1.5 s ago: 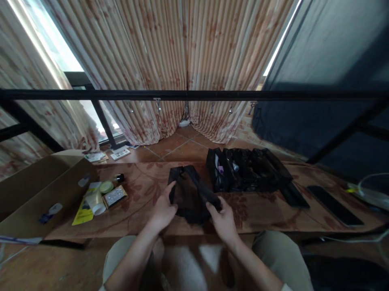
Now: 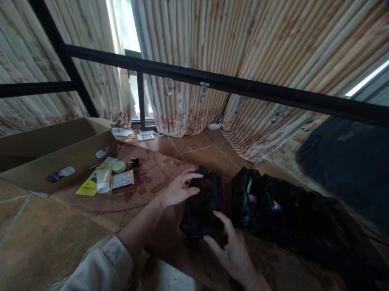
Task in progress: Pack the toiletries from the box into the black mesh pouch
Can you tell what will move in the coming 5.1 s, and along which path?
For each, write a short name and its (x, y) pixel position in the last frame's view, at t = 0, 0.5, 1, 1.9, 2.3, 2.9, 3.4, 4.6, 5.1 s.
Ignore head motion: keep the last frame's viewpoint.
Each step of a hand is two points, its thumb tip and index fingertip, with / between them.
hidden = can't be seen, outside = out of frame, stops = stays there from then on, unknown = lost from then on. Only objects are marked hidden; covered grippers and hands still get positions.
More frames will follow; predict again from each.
left hand: (199, 191)/(205, 179) (207, 195)/(212, 180) (203, 195)/(209, 177) (188, 190)/(203, 181) (194, 189)/(203, 179) (194, 184)/(200, 178) (194, 186)/(198, 178) (191, 190)/(191, 184) (190, 186)/(194, 186)
right hand: (209, 237)/(214, 213) (209, 243)/(212, 222) (219, 234)/(214, 215) (221, 232)/(217, 219) (220, 230)/(216, 218) (223, 225)/(218, 223) (224, 218)/(222, 226) (221, 217)/(222, 226) (221, 217)/(222, 227)

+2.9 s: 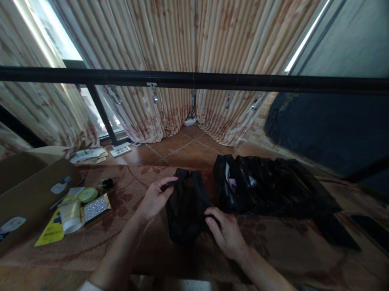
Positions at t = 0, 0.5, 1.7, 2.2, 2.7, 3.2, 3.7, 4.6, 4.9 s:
left hand: (174, 188)/(179, 180) (173, 190)/(177, 181) (173, 194)/(172, 189) (170, 191)/(174, 190) (174, 195)/(175, 191) (176, 190)/(174, 189) stops
right hand: (208, 219)/(204, 218) (208, 212)/(209, 220) (205, 212)/(209, 220) (206, 211)/(209, 221) (205, 212)/(209, 221) (205, 211)/(208, 221) (206, 211)/(207, 220) (206, 213)/(207, 220) (207, 223)/(202, 218)

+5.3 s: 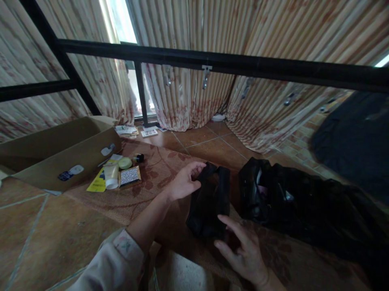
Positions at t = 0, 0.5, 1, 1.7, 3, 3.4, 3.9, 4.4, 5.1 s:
silver glitter compact case: (129, 175) (129, 175) (129, 175) (163, 177) (177, 190) (176, 180) stops
left hand: (199, 185)/(208, 168) (204, 180)/(206, 170) (154, 173)/(153, 161) (168, 188)/(160, 173) (181, 184)/(179, 186) (182, 173)/(180, 174) (180, 176)/(182, 169) (179, 176)/(182, 171) (180, 180)/(181, 173)
right hand: (218, 241)/(220, 218) (213, 242)/(218, 224) (216, 243)/(219, 224) (215, 240)/(218, 222) (229, 222)/(229, 207) (226, 219)/(224, 209) (223, 221)/(214, 209) (223, 221)/(213, 215) (223, 220)/(213, 213)

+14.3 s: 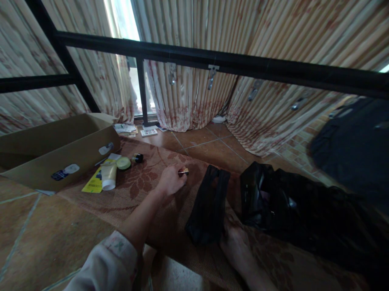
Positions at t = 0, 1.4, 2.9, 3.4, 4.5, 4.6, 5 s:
silver glitter compact case: (183, 174) (183, 175) (183, 175) (189, 162) (212, 212) stops
left hand: (183, 175)/(185, 176) (182, 176)/(185, 176) (181, 178)/(186, 175) (187, 159)/(188, 161) (217, 186)/(216, 178) (219, 185)/(218, 177) (203, 172)/(203, 168)

